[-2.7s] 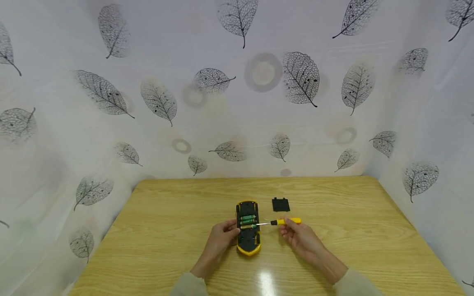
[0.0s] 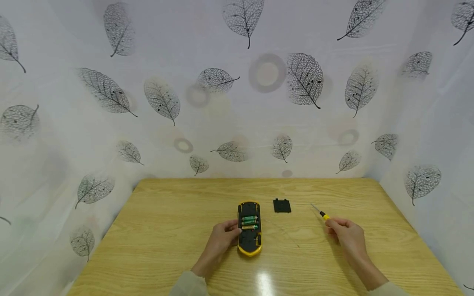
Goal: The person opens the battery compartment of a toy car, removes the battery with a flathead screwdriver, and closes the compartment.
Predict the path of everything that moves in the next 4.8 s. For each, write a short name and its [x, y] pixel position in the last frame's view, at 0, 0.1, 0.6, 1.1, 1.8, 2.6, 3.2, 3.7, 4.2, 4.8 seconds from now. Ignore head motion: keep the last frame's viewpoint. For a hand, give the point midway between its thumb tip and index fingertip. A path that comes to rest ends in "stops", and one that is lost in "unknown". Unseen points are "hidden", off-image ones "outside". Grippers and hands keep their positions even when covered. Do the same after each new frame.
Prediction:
right hand: [327, 221] [327, 221] [329, 221] [326, 224] [325, 224] [326, 222] [319, 216] [303, 214] [291, 216] [284, 219]

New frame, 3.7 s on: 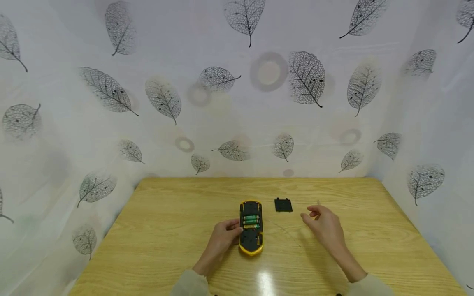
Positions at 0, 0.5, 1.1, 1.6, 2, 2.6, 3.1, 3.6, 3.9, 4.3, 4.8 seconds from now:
left hand: [241, 226] [241, 226] [241, 226] [242, 226] [242, 226] [242, 226] [242, 227] [244, 229] [243, 230] [241, 228] [227, 212]
right hand: [305, 213] [293, 215] [286, 218] [277, 224] [271, 229] [264, 235] stops

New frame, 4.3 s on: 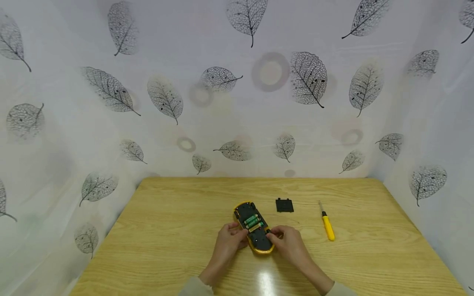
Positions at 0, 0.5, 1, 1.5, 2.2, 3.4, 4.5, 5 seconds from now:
yellow and black toy car: [253, 228] [253, 228] [254, 228] [254, 228] [253, 229] [253, 232] [253, 236] [250, 241]
left hand: [242, 228] [228, 212] [236, 202] [238, 206] [236, 210] [233, 217] [231, 224] [226, 233]

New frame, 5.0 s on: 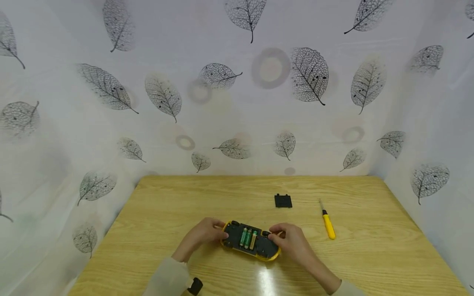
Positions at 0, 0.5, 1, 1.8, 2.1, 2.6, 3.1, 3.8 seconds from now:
right hand: [268, 235] [268, 231] [269, 225] [263, 223] [260, 225] [255, 229] [255, 232] [254, 233]

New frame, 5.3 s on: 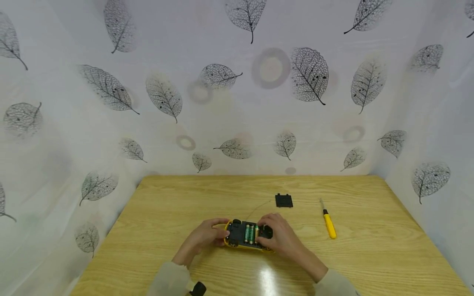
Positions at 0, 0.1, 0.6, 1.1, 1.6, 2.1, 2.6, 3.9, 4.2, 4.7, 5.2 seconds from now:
green and gold battery: [257, 234] [257, 234] [257, 233] [257, 233] [256, 232] [258, 229] [258, 226] [257, 232] [258, 233] [258, 234] [265, 226]
right hand: [255, 234] [256, 234] [256, 234] [256, 235] [255, 233] [257, 229] [256, 226] [256, 233] [256, 231] [257, 231] [267, 222]

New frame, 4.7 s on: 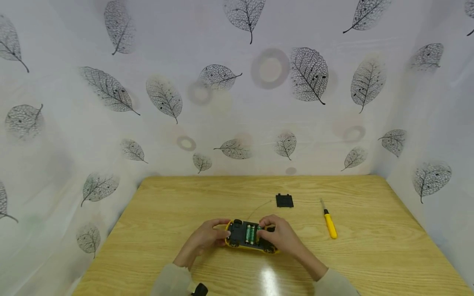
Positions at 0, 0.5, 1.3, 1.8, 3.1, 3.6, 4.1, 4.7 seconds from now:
green and gold battery: [258, 234] [265, 227] [298, 229] [302, 231] stops
right hand: [257, 232] [268, 222] [299, 222] [302, 226] [302, 226] [303, 226] [298, 223] [265, 229]

